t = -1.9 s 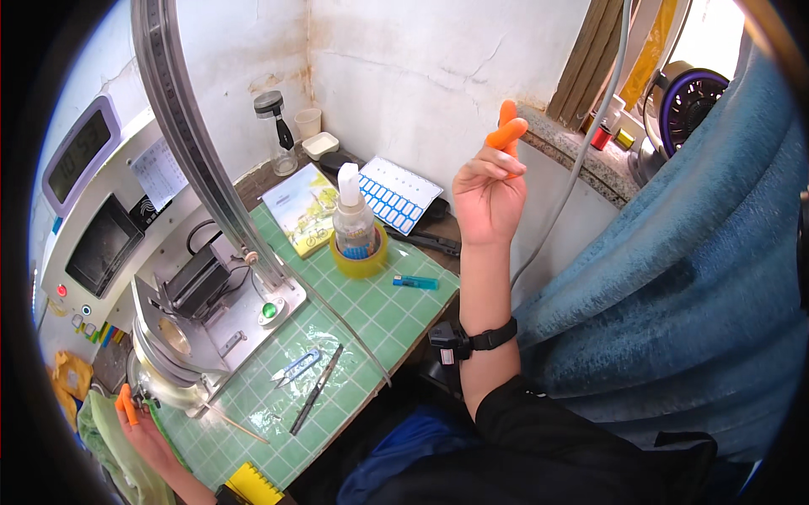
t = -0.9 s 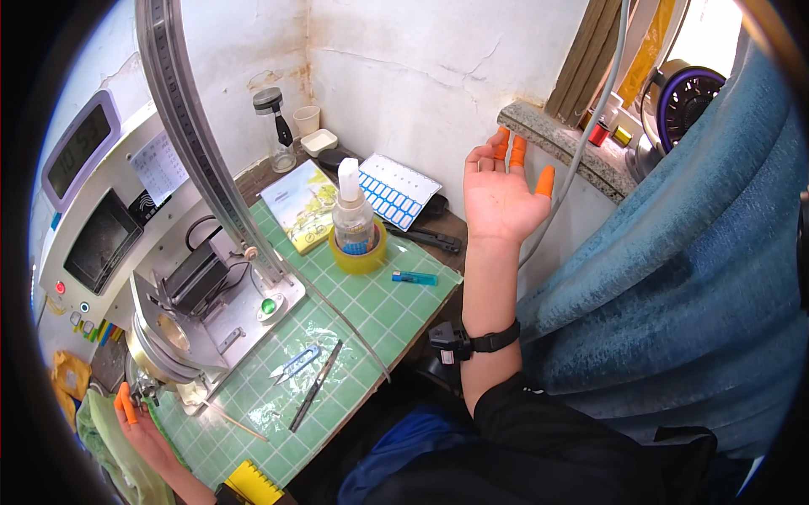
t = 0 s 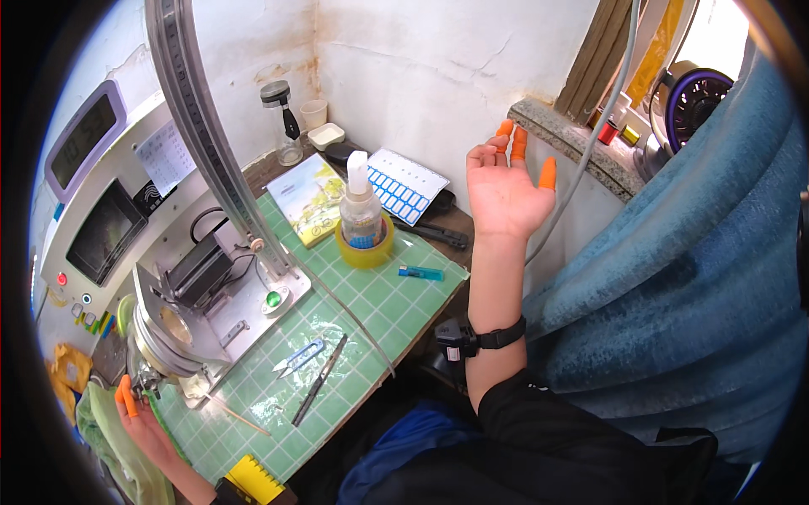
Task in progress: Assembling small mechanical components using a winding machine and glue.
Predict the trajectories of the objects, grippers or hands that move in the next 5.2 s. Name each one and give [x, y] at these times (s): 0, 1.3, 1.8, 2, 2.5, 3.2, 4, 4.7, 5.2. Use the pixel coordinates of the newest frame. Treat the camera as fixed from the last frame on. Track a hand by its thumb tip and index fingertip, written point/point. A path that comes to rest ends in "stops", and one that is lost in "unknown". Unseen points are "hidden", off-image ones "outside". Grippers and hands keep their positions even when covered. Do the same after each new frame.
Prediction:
blue thread snips: [301, 357] [301, 357] [287, 369] [306, 355] [290, 391] [178, 384] [175, 387] [309, 358] [302, 352]
left hand: [132, 399]/[122, 379] [140, 383]/[132, 364] [144, 384]/[137, 376] [148, 380]/[142, 380] [143, 374]/[146, 376] [144, 377]/[145, 376] [133, 376]/[134, 374] [178, 457]/[175, 450] [184, 493]/[169, 476]
right hand: [552, 158]/[522, 132] [530, 129]/[494, 96] [309, 383]/[290, 368] [319, 364]/[299, 347] [287, 401]/[274, 390] [178, 365]/[159, 394] [181, 375]/[170, 406] [311, 367]/[301, 358] [306, 359]/[290, 346]

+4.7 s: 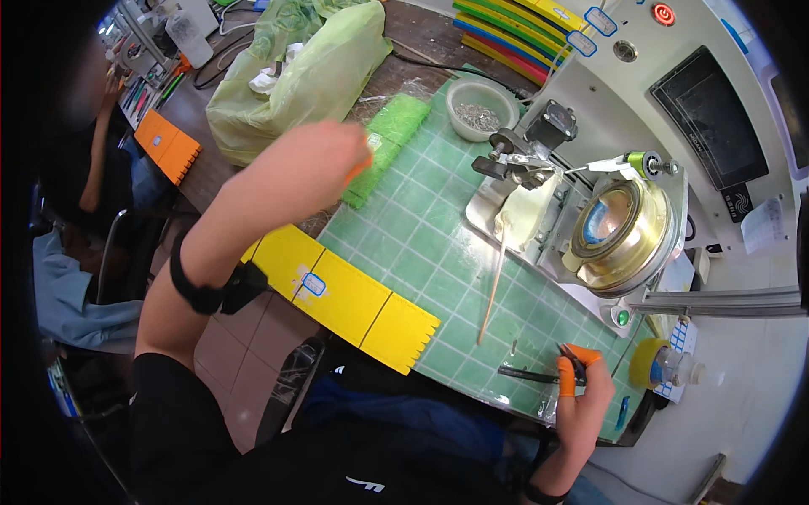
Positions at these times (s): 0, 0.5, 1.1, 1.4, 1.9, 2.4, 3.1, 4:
blue thread snips: [573, 362] [568, 345] stops
left hand: [345, 174]/[353, 166] [294, 205]/[314, 176] [317, 226]/[336, 195] [317, 228]/[333, 202] [174, 193]/[159, 164] [470, 185]/[518, 133] [482, 168]/[534, 143] [522, 192]/[527, 174]
right hand: [562, 365]/[569, 352] [560, 349]/[571, 329] [486, 342]/[497, 307] [473, 341]/[477, 310] [463, 334]/[469, 302] [506, 221]/[520, 192] [537, 189]/[541, 178] [530, 205]/[537, 192]

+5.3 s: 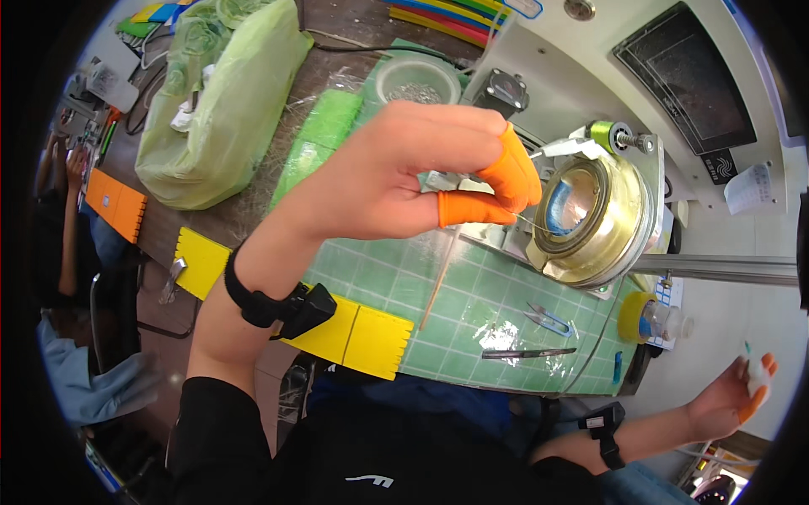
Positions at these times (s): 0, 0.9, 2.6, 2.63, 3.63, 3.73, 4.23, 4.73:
black tweezers: [528, 353] [528, 353] [528, 353] [528, 353] [516, 350] [519, 367] [709, 304] [630, 255]
small white glue bottle with needle tip: [756, 374] [688, 202] [724, 351] [724, 350] hidden hidden hidden hidden
left hand: [495, 221]/[504, 207] [494, 219]/[501, 196] [407, 161]/[412, 135] [407, 159]/[412, 133] [497, 209]/[508, 193] [504, 215]/[501, 199] [493, 215]/[495, 201] [495, 214]/[497, 200]
right hand: [763, 391]/[771, 356] [727, 214]/[711, 151] [725, 344]/[726, 331] [727, 345]/[728, 332] [534, 368]/[535, 350] [537, 378]/[539, 360] [734, 365]/[741, 284] [577, 242]/[621, 199]

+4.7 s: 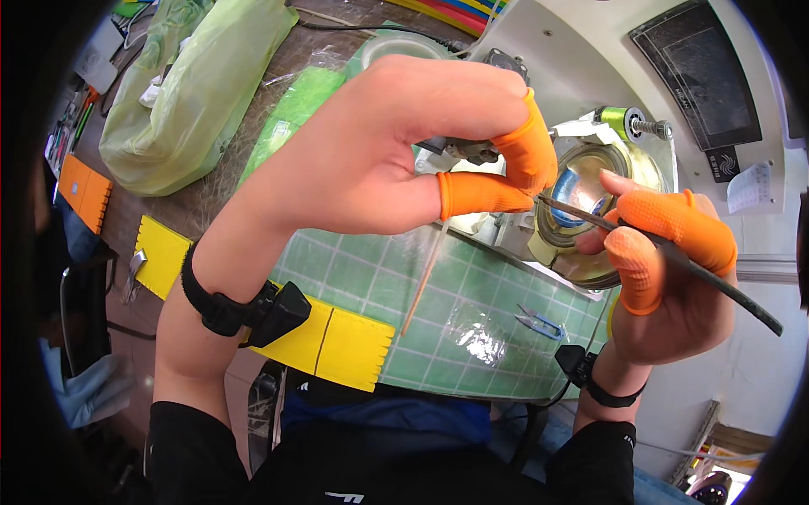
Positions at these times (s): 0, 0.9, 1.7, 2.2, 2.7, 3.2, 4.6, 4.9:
black tweezers: [664, 249] [731, 299] [530, 332] stops
left hand: [505, 203]/[511, 185] [499, 206]/[504, 192] [518, 206]/[539, 207] unknown
right hand: [602, 236]/[647, 191] [734, 334]/[723, 263] [656, 272]/[673, 274] [665, 334]/[682, 321] [554, 475]/[589, 426] outside/[621, 456] [527, 485]/[559, 478] [526, 480]/[548, 479]

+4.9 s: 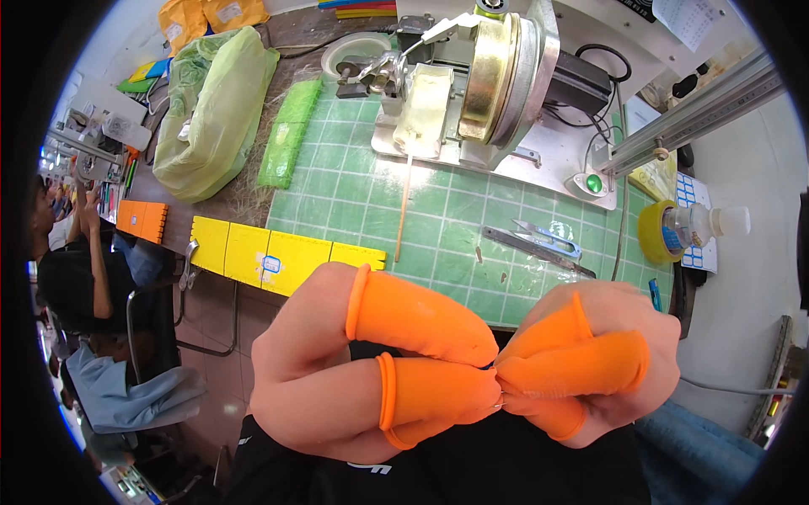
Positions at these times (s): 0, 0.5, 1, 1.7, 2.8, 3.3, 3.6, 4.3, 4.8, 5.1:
small metal ring component with thread: [498, 399] [499, 386] [507, 402] [483, 369] hidden hidden hidden hidden hidden hidden
left hand: [462, 389]/[477, 385] [474, 382]/[475, 362] [479, 403]/[483, 361] [454, 381]/[436, 303] unknown
right hand: [492, 386]/[504, 374] [492, 385]/[518, 360] [486, 416]/[524, 365] [471, 380]/[489, 363] [395, 314]/[343, 268] unknown

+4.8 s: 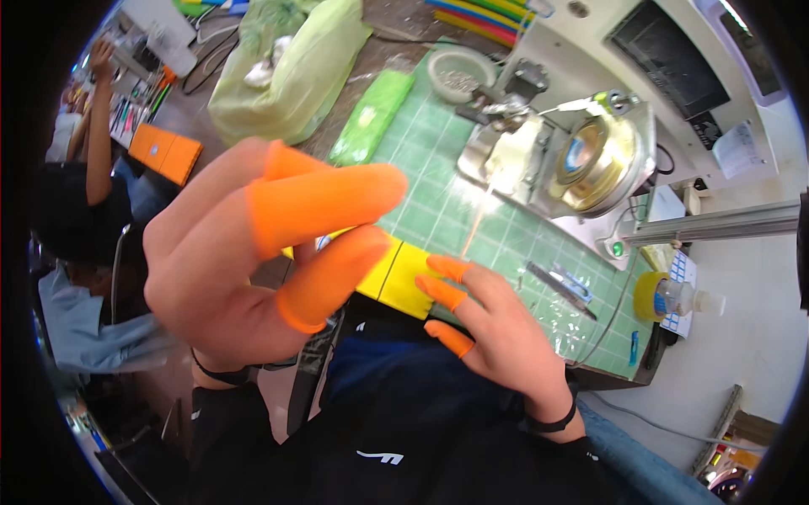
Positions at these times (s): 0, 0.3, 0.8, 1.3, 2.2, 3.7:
left hand: [356, 219]/[355, 161] [445, 56]/[447, 45] [446, 82]/[450, 76] [450, 64]/[462, 62] [446, 63]/[454, 62] [463, 231]/[464, 192]
right hand: [440, 326]/[434, 281] [480, 316]/[478, 283] [484, 283]/[485, 256] [479, 276]/[478, 250] [483, 276]/[479, 252] [482, 265]/[505, 212]

